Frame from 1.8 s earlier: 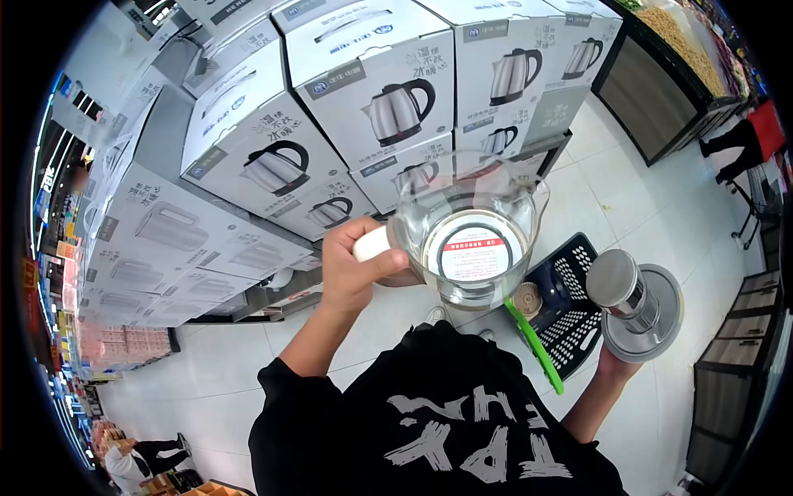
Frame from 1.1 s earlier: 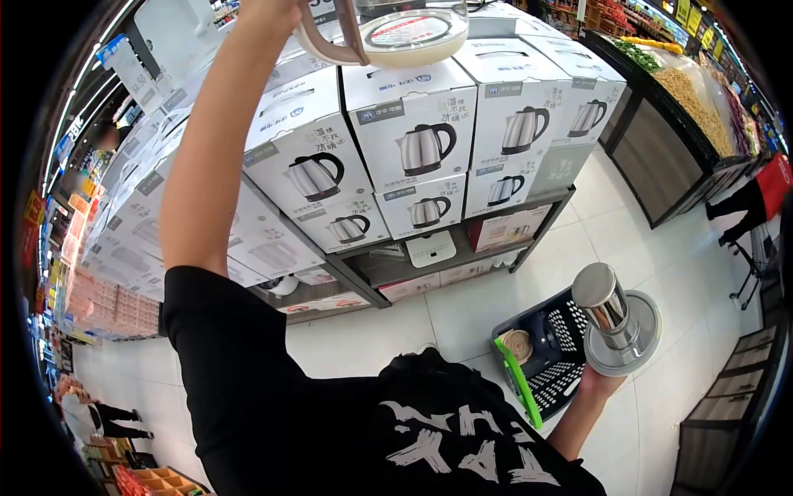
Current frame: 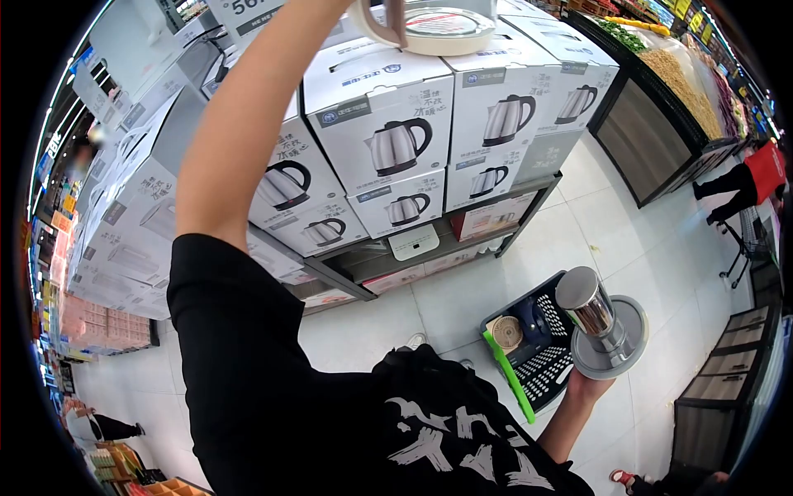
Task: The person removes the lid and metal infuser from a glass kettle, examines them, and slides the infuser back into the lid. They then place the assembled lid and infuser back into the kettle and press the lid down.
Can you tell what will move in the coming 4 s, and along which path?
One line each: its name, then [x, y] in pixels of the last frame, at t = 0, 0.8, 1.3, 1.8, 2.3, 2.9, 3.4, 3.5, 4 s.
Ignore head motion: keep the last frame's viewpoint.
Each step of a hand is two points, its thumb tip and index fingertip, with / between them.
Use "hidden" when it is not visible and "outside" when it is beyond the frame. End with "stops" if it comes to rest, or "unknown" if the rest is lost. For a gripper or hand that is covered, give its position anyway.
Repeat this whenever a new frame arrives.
glass kettle: [390, 28] [427, 27] [390, 29] stops
white lid with metal infuser: [594, 315] [588, 309] [575, 307] [530, 310] [496, 305] [481, 288] [495, 287] [491, 286] [469, 299]

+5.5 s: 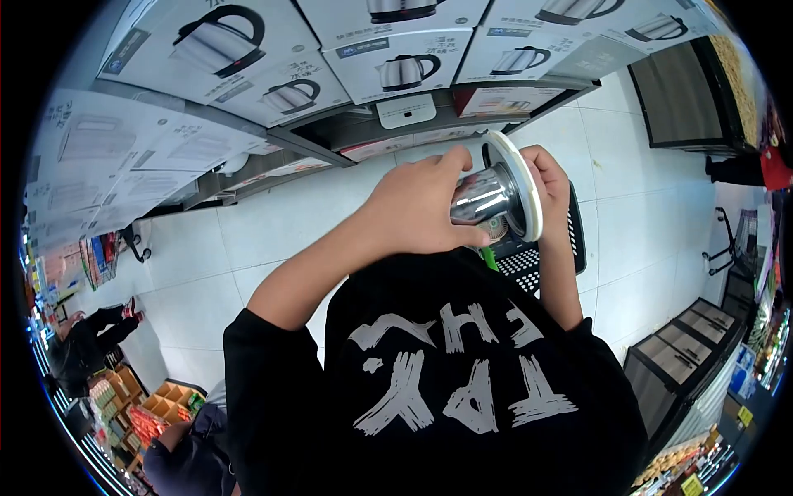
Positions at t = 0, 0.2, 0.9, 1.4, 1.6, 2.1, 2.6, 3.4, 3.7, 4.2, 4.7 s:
white lid with metal infuser: [496, 192] [502, 194] [483, 207] [495, 188] [480, 200] [490, 194] [493, 193] [491, 196] stops
left hand: [475, 231]/[463, 172] [491, 231]/[472, 187] [483, 207]/[476, 217] [465, 215]/[475, 173] [466, 240]/[456, 205] [460, 215]/[467, 176] [453, 218]/[466, 176] [452, 219]/[461, 186] [451, 218]/[461, 186] [451, 207]/[462, 185] [456, 219]/[459, 191]
right hand: [520, 160]/[513, 169] [527, 161]/[520, 172] [518, 163]/[511, 170] [517, 163]/[502, 170] [511, 167]/[503, 178] [509, 167]/[498, 181] [512, 166]/[499, 179] [507, 168]/[501, 183] [507, 169]/[499, 183] [503, 174]/[496, 189] [504, 175]/[496, 190]

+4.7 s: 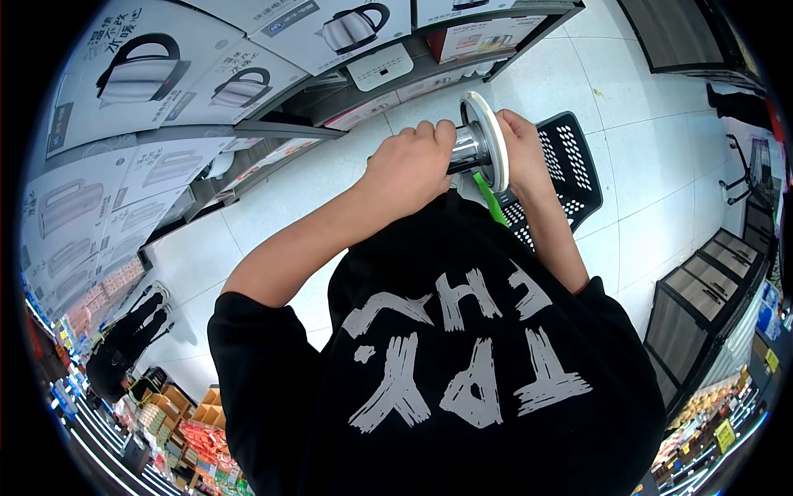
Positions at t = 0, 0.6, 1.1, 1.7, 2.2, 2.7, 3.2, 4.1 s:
white lid with metal infuser: [473, 145] [467, 144] [469, 157] [461, 163] [458, 164] [452, 161] [461, 141] [477, 158]
left hand: [441, 175]/[436, 143] [483, 203]/[455, 79] [483, 210]/[454, 96] [470, 215]/[451, 101] [461, 214]/[457, 97] [451, 226]/[449, 89] [475, 199]/[435, 78] [500, 200]/[491, 101]
right hand: [487, 115]/[482, 134] [487, 113]/[487, 128] [488, 125]/[489, 139] [478, 136]/[483, 145] [469, 143]/[481, 144] [477, 157]/[461, 130] [487, 126]/[479, 109] [476, 127]/[446, 118]

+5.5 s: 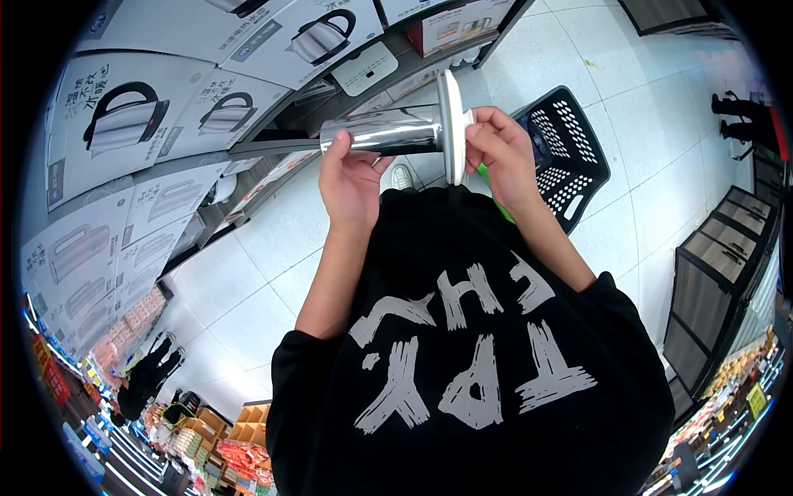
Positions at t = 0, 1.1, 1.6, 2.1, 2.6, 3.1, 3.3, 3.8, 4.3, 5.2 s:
white lid with metal infuser: [411, 130] [440, 123] [450, 126] [456, 133] [457, 128] [454, 129] [453, 127] [453, 132] [451, 145] [453, 145]
left hand: [335, 135]/[360, 126] [362, 168]/[354, 121] [378, 176]/[354, 146] [408, 189]/[395, 155] [389, 188]/[362, 153] [399, 194]/[357, 154] [387, 188]/[345, 150] [401, 184]/[340, 138] [409, 192]/[366, 150] [362, 152]/[369, 147]
right hand: [470, 127]/[462, 120] [506, 102]/[483, 101] [506, 113]/[490, 108] [496, 120]/[473, 115] [522, 107]/[497, 98] [523, 107]/[499, 97] [530, 103]/[503, 90] [524, 100]/[502, 91] [510, 108]/[494, 104] [512, 118]/[495, 111]

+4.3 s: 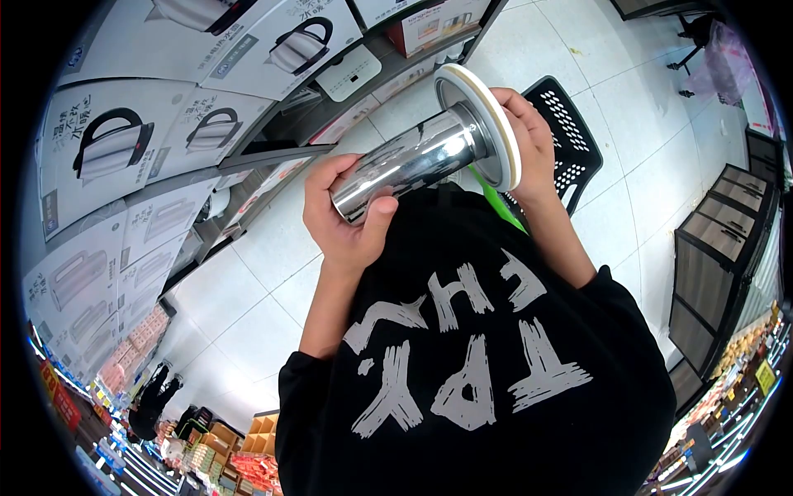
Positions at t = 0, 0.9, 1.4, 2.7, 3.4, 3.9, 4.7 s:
white lid with metal infuser: [434, 146] [435, 146] [445, 150] [450, 163] [462, 166] [457, 163] [455, 181]
left hand: [394, 198]/[349, 158] [343, 161]/[351, 155] [352, 140]/[362, 155] [412, 173]/[428, 131] [428, 203]/[423, 151] [438, 212]/[413, 145] [450, 230]/[452, 179]
right hand: [492, 103]/[475, 101] [494, 114]/[477, 108] [505, 127]/[494, 114] [469, 133]/[470, 132] [482, 129]/[477, 127] [482, 121]/[474, 123] [481, 116]/[471, 121]

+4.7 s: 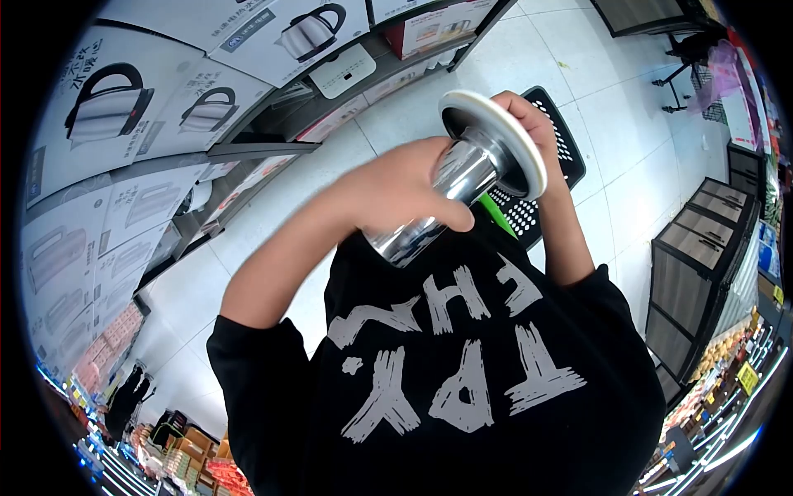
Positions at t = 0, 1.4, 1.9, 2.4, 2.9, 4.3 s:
white lid with metal infuser: [466, 171] [443, 174] [457, 148] [468, 148] [464, 143] [433, 176]
left hand: [463, 216]/[462, 170] [465, 141]/[463, 143] [469, 188]/[441, 150] [456, 199]/[437, 148] [458, 186]/[429, 126] [453, 159]/[465, 172]
right hand: [494, 111]/[482, 115] [480, 122]/[478, 117] [477, 107]/[470, 111] [478, 105]/[470, 109] [472, 106]/[465, 106] [469, 112]/[463, 112]

